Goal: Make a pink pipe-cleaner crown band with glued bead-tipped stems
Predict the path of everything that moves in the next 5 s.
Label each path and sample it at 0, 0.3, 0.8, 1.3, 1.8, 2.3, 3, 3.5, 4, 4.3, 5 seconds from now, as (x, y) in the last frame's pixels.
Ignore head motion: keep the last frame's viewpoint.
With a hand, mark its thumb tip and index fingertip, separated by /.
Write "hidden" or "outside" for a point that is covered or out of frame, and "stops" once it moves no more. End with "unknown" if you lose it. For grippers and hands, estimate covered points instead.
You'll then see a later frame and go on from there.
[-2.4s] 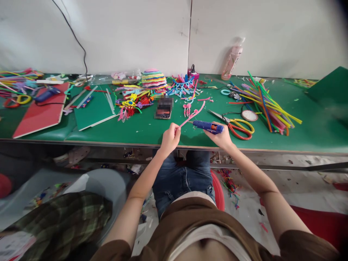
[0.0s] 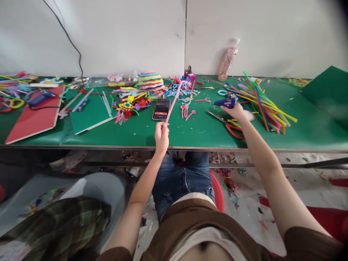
long pink pipe cleaner: (173, 104) (170, 97) (172, 99) (196, 109) (197, 112) (197, 112) (197, 114) (198, 113) (197, 112) stops
pink bead-tipped stem: (192, 114) (192, 114) (189, 115) (199, 125) (194, 130) stops
left hand: (165, 123)/(167, 126) (168, 123)/(168, 126) (166, 123)/(167, 126) (180, 131)/(180, 132) (182, 134)/(183, 134) (182, 134)/(182, 134) (182, 136)/(185, 131) (182, 137)/(186, 130) stops
right hand: (221, 106)/(227, 106) (228, 103)/(236, 100) (197, 113)/(193, 114) (198, 126)/(200, 128) (193, 129)/(195, 131) (194, 127)/(195, 129) stops

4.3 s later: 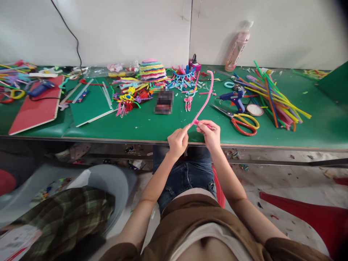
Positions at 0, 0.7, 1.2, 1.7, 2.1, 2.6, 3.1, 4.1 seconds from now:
long pink pipe cleaner: (203, 107) (201, 106) (205, 107) (200, 108) (202, 110) (203, 108) (204, 112) (206, 116)
left hand: (186, 132)/(191, 125) (186, 132)/(191, 126) (186, 131)/(189, 127) (188, 126)/(189, 122) (189, 125)/(190, 123) (190, 125)/(191, 125) (188, 126)/(190, 125) (191, 128)/(194, 124)
right hand: (198, 124)/(199, 123) (197, 124)/(198, 124) (197, 124)/(198, 124) (195, 124)/(196, 125) (196, 124)/(197, 124) (197, 123)/(197, 124) (201, 130)/(194, 123) (195, 126)/(193, 128)

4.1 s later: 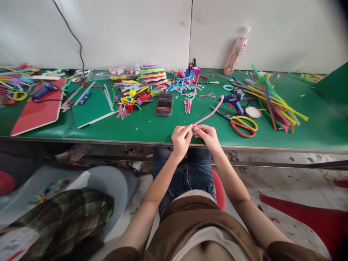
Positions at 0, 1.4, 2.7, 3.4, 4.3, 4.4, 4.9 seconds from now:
long pink pipe cleaner: (206, 117) (204, 116) (199, 122) (198, 122) (202, 119) (203, 120) (203, 122)
pink bead-tipped stem: (196, 128) (195, 129) (195, 129) (193, 129) (190, 135) stops
left hand: (190, 129)/(193, 126) (190, 129)/(192, 124) (194, 127)/(197, 125) (189, 124)/(189, 118) (183, 138)/(184, 138) stops
right hand: (194, 128)/(192, 129) (194, 128)/(192, 130) (194, 129)/(193, 132) (193, 125)/(191, 131) (191, 134)/(186, 133) (191, 134)/(186, 134) (191, 135)/(187, 131)

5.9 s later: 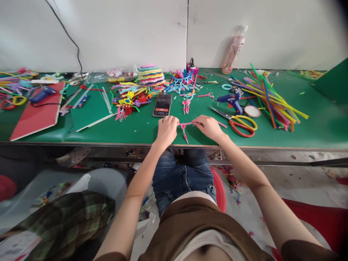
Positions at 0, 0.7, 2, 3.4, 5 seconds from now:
blue hot glue gun: (231, 99) (231, 99) (227, 94) (199, 133) hidden
right hand: (195, 123)/(192, 123) (194, 123)/(189, 124) (223, 99)/(228, 95) (203, 131)/(205, 133) unknown

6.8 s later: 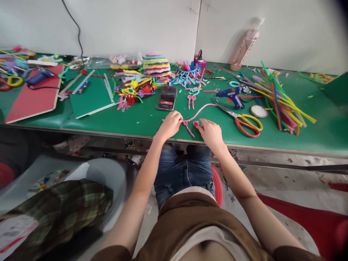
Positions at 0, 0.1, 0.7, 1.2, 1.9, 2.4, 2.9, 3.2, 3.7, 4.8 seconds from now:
left hand: (181, 120)/(182, 123) (182, 120)/(182, 123) (182, 120)/(182, 123) (182, 120)/(182, 122) (182, 120)/(182, 123) (182, 120)/(182, 123) (184, 119)/(185, 119) (188, 124)/(187, 120) stops
right hand: (198, 125)/(198, 126) (197, 125)/(198, 127) (195, 128)/(197, 131) (194, 124)/(195, 127) (193, 127)/(195, 129) (191, 124)/(194, 127) (191, 124)/(193, 127) (192, 125)/(193, 127) (190, 123)/(193, 124) (190, 123)/(190, 122)

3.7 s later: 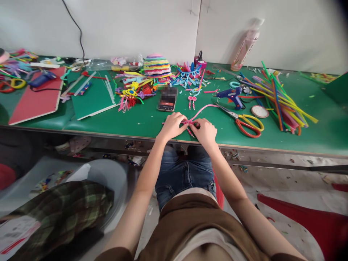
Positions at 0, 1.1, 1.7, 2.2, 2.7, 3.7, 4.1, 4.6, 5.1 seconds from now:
left hand: (188, 124)/(187, 122) (187, 124)/(188, 122) (188, 125)/(189, 122) (188, 124)/(189, 121) (188, 124)/(190, 121) (189, 124)/(191, 121) (182, 124)/(184, 122) stops

